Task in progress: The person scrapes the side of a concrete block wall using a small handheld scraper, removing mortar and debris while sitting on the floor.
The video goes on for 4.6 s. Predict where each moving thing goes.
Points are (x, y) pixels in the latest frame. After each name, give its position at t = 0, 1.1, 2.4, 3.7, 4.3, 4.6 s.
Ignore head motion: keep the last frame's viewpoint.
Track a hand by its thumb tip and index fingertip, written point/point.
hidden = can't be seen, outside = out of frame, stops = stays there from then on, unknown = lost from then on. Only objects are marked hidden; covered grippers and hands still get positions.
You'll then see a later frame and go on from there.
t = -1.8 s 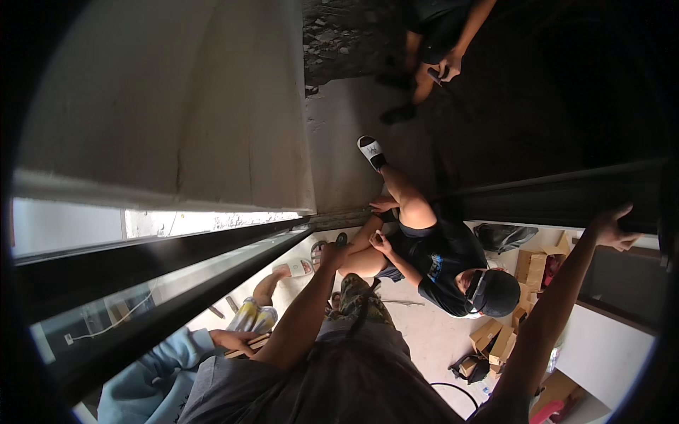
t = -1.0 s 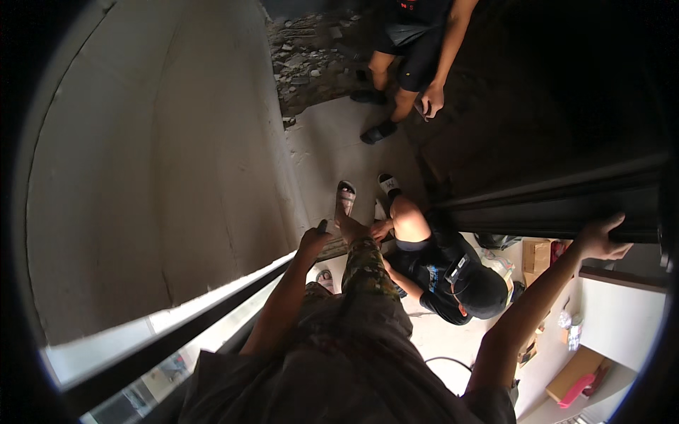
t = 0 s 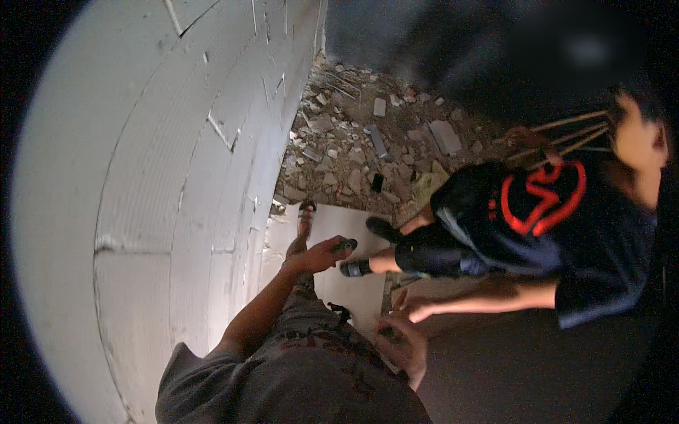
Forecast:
small scraper with green and black handle: (346, 246) (333, 93) (390, 33) (400, 36) (377, 39) (367, 48)
left hand: (350, 249)/(346, 246) (335, 89)/(331, 97) (388, 31)/(388, 34) (387, 38)/(379, 40) (368, 71)/(367, 76) (378, 58)/(379, 61)
right hand: (385, 320)/(389, 303) (393, 155)/(393, 158) (404, 92)/(403, 96) (402, 28)/(400, 29) (375, 39)/(376, 41) (363, 45)/(362, 49)

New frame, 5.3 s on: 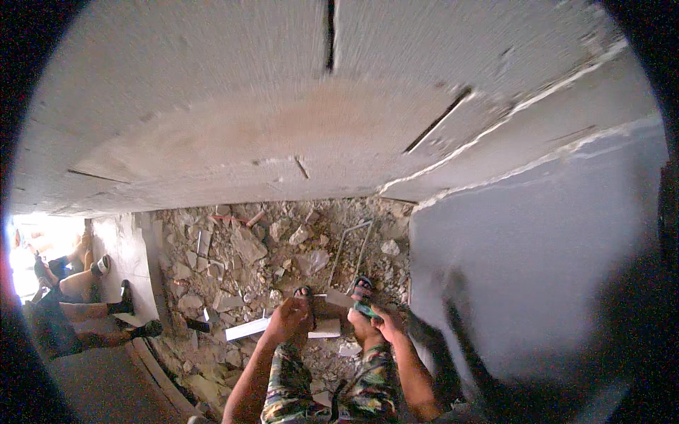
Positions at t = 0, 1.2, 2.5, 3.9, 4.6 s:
small scraper with green and black handle: (359, 306) (358, 203) (356, 199) (369, 171) (366, 170)
left hand: (304, 313)/(300, 304) (324, 287)/(323, 270) (334, 278)/(334, 259) (336, 265)/(340, 246) (334, 268)/(333, 245)
right hand: (375, 309)/(374, 309) (368, 192)/(372, 200) (365, 188)/(366, 198) (376, 159)/(374, 167) (371, 157)/(371, 164)

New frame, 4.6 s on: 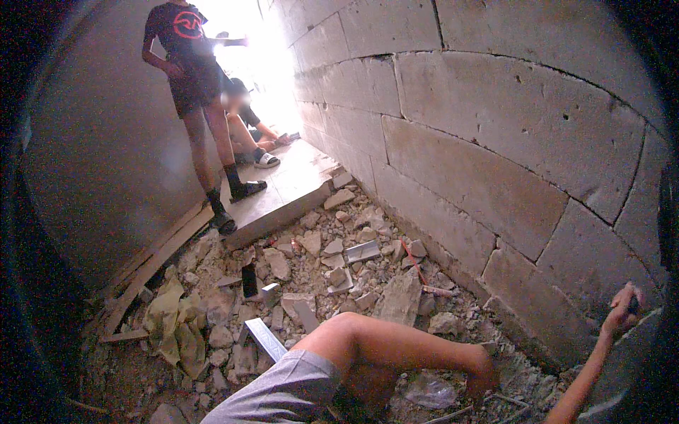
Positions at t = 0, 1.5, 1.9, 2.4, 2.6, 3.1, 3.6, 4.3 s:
small scraper with green and black handle: (615, 304) (615, 307) (612, 305) (599, 288) (619, 308) (607, 301) stops
right hand: (631, 285)/(624, 298) (629, 288)/(620, 305) (624, 285)/(614, 304) (621, 263)/(615, 273) (646, 281)/(631, 303) (630, 279)/(616, 299) stops

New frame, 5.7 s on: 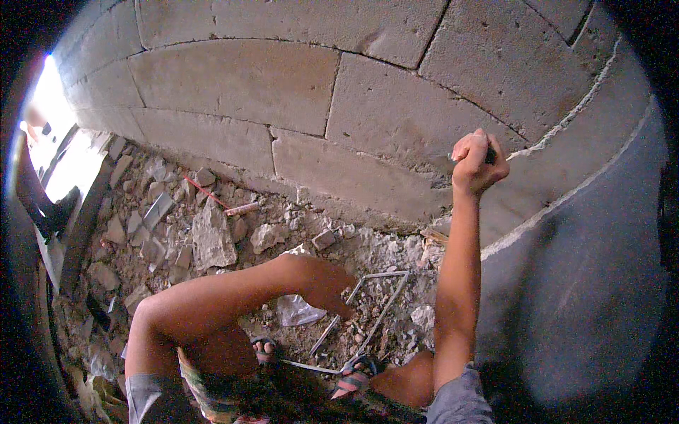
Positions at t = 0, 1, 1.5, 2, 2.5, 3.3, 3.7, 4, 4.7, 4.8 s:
left hand: (351, 316)/(345, 286) (355, 312)/(341, 289) (358, 300)/(358, 275) (349, 310)/(349, 280) (356, 315)/(349, 288) (354, 312)/(348, 286) stops

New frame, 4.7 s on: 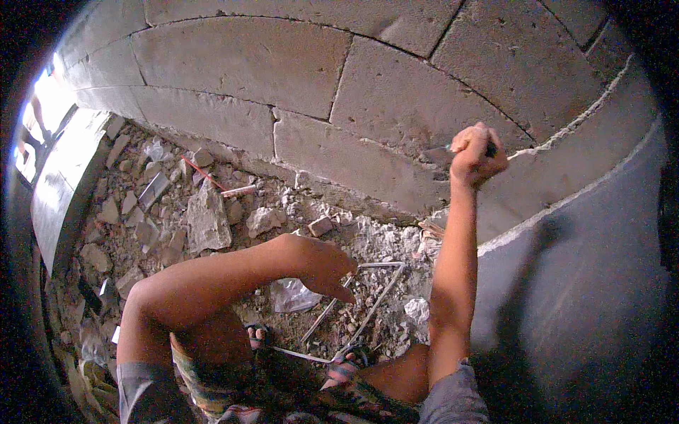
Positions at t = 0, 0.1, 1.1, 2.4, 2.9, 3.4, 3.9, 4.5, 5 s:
small scraper with green and black handle: (451, 148) (456, 150) (444, 145) (432, 151) (443, 147) (439, 138) (443, 136) (433, 131) (480, 155)
left hand: (350, 304)/(342, 276) (351, 303)/(341, 274) (354, 304)/(342, 276) (349, 307)/(332, 276) (352, 293)/(334, 264) (357, 296)/(331, 268) (355, 298)/(331, 269) (329, 300)/(337, 272) (335, 300)/(326, 271)
right hand: (482, 129)/(471, 150) (478, 128)/(467, 147) (473, 126)/(460, 147) (460, 131)/(454, 145) (457, 127)/(451, 141) (443, 122)/(438, 135) (444, 115)/(440, 128) (441, 111)/(438, 131) (518, 133)/(495, 151)

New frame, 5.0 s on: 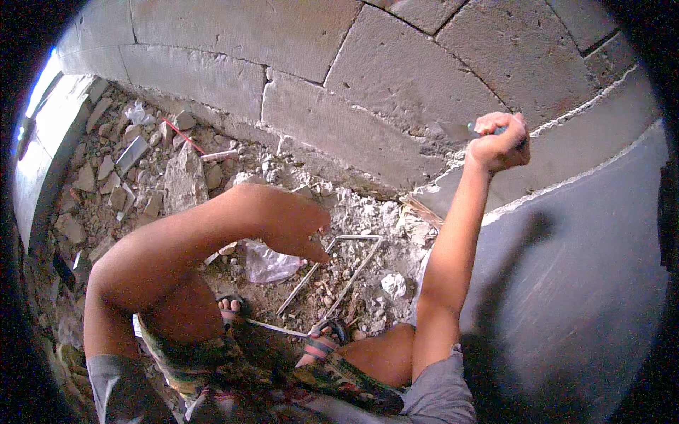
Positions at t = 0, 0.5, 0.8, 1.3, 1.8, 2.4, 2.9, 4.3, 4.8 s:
small scraper with green and black handle: (474, 128) (456, 128) (458, 127) (459, 128) (456, 124) (449, 123) (455, 126) (448, 119) (444, 118)
left hand: (323, 260)/(312, 232) (326, 257)/(308, 231) (330, 258)/(311, 231) (331, 263)/(310, 233) (331, 260)/(311, 231) (332, 260)/(311, 229) (341, 261)/(317, 230) stops
right hand: (513, 113)/(490, 127) (487, 109)/(475, 126) (483, 110)/(469, 124) (485, 112)/(472, 127) (486, 108)/(472, 125) (480, 105)/(469, 120) (487, 108)/(474, 122) (479, 103)/(465, 119) (474, 102)/(461, 118)

